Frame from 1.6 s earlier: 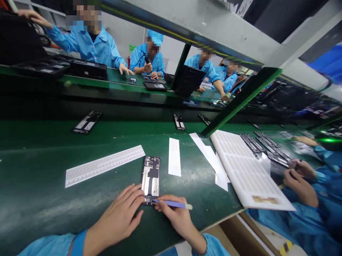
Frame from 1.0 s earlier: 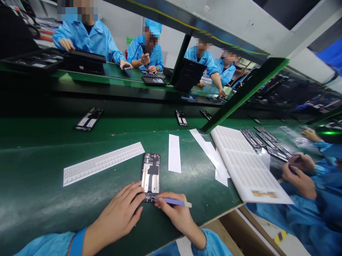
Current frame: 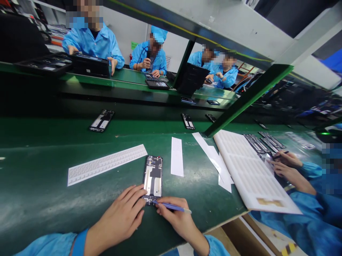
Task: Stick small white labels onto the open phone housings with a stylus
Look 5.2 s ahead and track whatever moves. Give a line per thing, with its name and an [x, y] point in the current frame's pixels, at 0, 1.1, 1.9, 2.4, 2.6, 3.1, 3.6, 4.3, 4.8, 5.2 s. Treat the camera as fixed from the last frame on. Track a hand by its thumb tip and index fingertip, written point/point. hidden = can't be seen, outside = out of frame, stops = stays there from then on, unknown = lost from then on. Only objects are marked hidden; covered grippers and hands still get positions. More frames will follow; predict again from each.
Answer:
purple stylus tool: [173, 207] [176, 201] [188, 152] [190, 150] [191, 150] [193, 151] [195, 149] [193, 150] stops
open phone housing: [153, 179] [153, 179] [170, 130] [180, 114] stops
open phone housing: [102, 120] [102, 120] [102, 120] [102, 120] [102, 120] [119, 119] [128, 135] [157, 186] stops
long white label sheet: [108, 164] [108, 164] [108, 164] [108, 164] [119, 156] [113, 162] stops
left hand: [141, 209]/[147, 205] [140, 208]/[149, 198] [171, 140]/[171, 141] [153, 123]/[149, 114] [134, 166]/[137, 151] [131, 127]/[121, 116] unknown
right hand: [158, 205]/[156, 204] [162, 199]/[160, 200] [184, 147]/[178, 148] [189, 144]/[180, 146] [192, 144]/[182, 145] [185, 145]/[184, 148] [188, 146]/[185, 146] [184, 147]/[182, 150] stops

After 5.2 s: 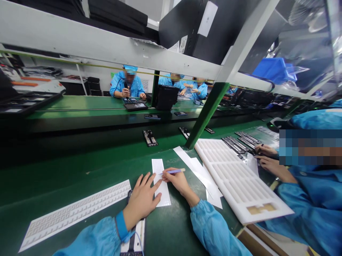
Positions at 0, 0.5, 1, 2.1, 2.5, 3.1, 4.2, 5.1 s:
purple stylus tool: [174, 171] [175, 172] [177, 174] [152, 197] [151, 198] [151, 198] [104, 195] [94, 199]
left hand: [159, 193]/[163, 180] [160, 193]/[162, 181] [133, 215]/[139, 197] [130, 230]/[132, 201] [130, 230]/[133, 202] [130, 230]/[132, 203] [40, 222]/[51, 209] [58, 226]/[67, 211]
right hand: [163, 171]/[163, 173] [163, 171]/[164, 172] [164, 171]/[164, 174] [135, 200]/[138, 201] [135, 202]/[138, 201] [135, 201]/[139, 200] [80, 205]/[91, 203] [70, 212]/[78, 211]

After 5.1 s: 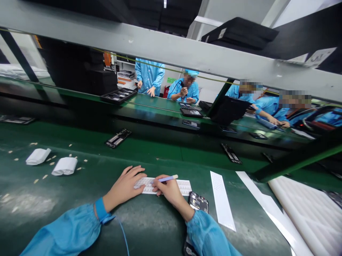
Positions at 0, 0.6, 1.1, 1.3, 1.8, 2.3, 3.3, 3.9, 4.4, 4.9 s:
purple stylus tool: [166, 179] [166, 179] [189, 181] [224, 212] [226, 213] outside outside outside outside outside
left hand: [142, 185]/[146, 177] [142, 184]/[146, 177] [143, 183]/[148, 176] [154, 196]/[160, 186] [196, 218]/[196, 193] [180, 239]/[189, 227] outside/[199, 248] outside/[199, 253] outside/[195, 249] outside/[196, 251]
right hand: [153, 180]/[154, 182] [153, 179]/[154, 181] [175, 177]/[173, 178] [206, 201]/[203, 202] [211, 201]/[207, 201] [213, 249]/[208, 251] outside outside/[207, 250] outside outside

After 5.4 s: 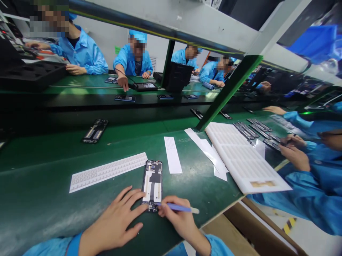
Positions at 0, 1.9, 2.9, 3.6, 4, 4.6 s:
purple stylus tool: [180, 208] [189, 146] [184, 147] [189, 147] [174, 162] [166, 164]
open phone housing: [95, 131] hidden [151, 189] [152, 184] [152, 182] [154, 182]
right hand: [162, 201]/[160, 204] [178, 143]/[177, 146] [173, 146]/[174, 149] [179, 144]/[177, 146] [161, 160]/[160, 162] [153, 164]/[154, 166]

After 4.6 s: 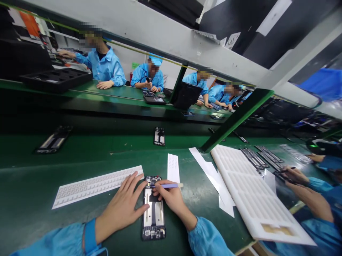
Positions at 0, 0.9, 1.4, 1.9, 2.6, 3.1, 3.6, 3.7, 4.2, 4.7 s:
purple stylus tool: [169, 186] [155, 181] [107, 177] [107, 178] [168, 191] [177, 217] [177, 216] [178, 215] [177, 215] [177, 218]
left hand: [146, 203]/[148, 182] [104, 200]/[110, 183] [77, 188]/[84, 174] [77, 188]/[83, 174] [103, 208]/[111, 196] [132, 251]/[148, 236] [136, 255]/[152, 237] [136, 255]/[153, 237] [137, 251]/[155, 236] [137, 250]/[150, 231]
right hand: [155, 183]/[155, 185] [139, 178]/[142, 177] [86, 185]/[94, 186] [84, 186]/[93, 186] [150, 194]/[153, 194] [161, 226]/[161, 227] [161, 224]/[161, 225] [161, 225]/[161, 226] [161, 224]/[161, 225] [160, 229]/[160, 228]

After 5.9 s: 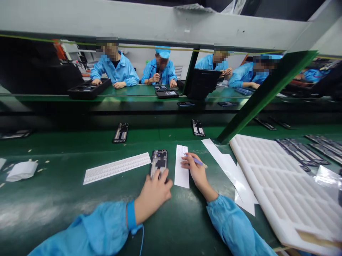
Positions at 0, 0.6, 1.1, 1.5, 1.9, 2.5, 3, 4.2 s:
purple stylus tool: [196, 161] [201, 156] [208, 157] [198, 158] [195, 158] [196, 159] [196, 159] [174, 169]
open phone housing: [159, 166] [162, 131] stops
open phone housing: [121, 132] [123, 129] [138, 150] [159, 180] [159, 191] stops
left hand: [168, 187]/[169, 183] [141, 131]/[137, 124] unknown
right hand: [190, 153]/[186, 154] [198, 149]/[190, 150] [196, 150]/[193, 153] [186, 154]/[186, 156] [185, 153]/[185, 157] [186, 152]/[186, 157] [186, 153]/[186, 157] [160, 166]/[163, 169]

